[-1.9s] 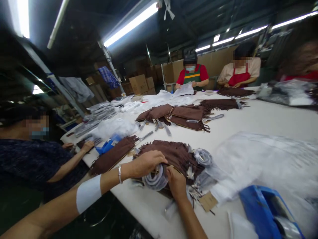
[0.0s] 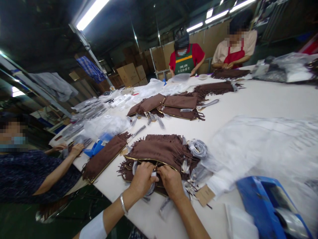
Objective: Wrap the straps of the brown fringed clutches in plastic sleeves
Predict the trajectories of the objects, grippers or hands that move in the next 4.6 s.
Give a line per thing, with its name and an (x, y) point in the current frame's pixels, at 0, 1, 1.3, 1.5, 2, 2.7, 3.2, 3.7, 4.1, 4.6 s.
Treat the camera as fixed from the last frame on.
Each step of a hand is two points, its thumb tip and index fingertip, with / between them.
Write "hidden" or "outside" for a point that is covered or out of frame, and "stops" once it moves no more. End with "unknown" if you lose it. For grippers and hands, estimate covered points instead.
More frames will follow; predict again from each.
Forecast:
brown fringed clutch: (159, 151) (156, 152) (155, 151) (153, 152) (150, 152) stops
left hand: (155, 177)/(157, 171) (153, 171)/(154, 173) (152, 171)/(154, 173) (155, 167)/(157, 170) (156, 167)/(157, 168) (155, 168)/(157, 171) (156, 172)/(159, 173) stops
right hand: (159, 171)/(159, 173) (161, 172)/(160, 174) (164, 171)/(165, 172) (162, 172)/(162, 175) (162, 167)/(162, 165) (161, 170)/(160, 169) (162, 172)/(162, 176) (163, 172)/(162, 174) (162, 173)/(162, 175) (160, 174)/(162, 177)

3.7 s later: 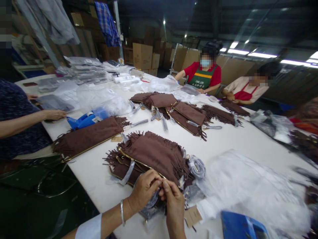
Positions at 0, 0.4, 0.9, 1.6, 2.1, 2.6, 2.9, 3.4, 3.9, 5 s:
coiled strap in plastic wrap: (151, 198) (150, 196) (149, 193) (149, 192) (149, 191) (148, 190) (150, 192) (148, 194) (144, 195) (135, 201)
left hand: (160, 181)/(162, 184) (160, 181)/(162, 185) (160, 181)/(162, 185) (160, 181)/(162, 186) (159, 180)/(162, 185) (159, 180)/(162, 185) (158, 181)/(161, 185) (158, 182)/(161, 186) (135, 173)/(141, 166) (144, 160)/(145, 162)
right hand: (165, 183)/(161, 183) (164, 183)/(160, 184) (163, 184)/(161, 186) (163, 184)/(161, 186) (163, 184)/(161, 185) (163, 184)/(161, 185) (163, 184)/(162, 182) (162, 183)/(162, 184) (150, 207)/(149, 192) (131, 219)/(131, 219)

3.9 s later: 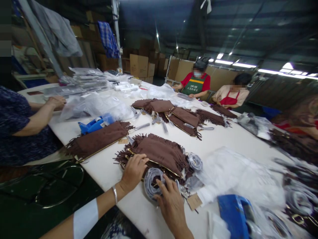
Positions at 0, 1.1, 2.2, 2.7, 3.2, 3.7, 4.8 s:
coiled strap in plastic wrap: (155, 183) (148, 189) (155, 166) hidden hidden hidden hidden
left hand: (147, 165)/(151, 160) (152, 156)/(153, 157) (152, 152)/(153, 153) (156, 156)/(158, 157) (133, 162)/(140, 155) (134, 159)/(139, 155) (138, 149)/(134, 150)
right hand: (161, 193)/(159, 180) (146, 204)/(146, 203) (150, 177)/(150, 179) (160, 162)/(157, 164) (162, 164)/(160, 163) (141, 169)/(145, 168) (177, 168)/(182, 166)

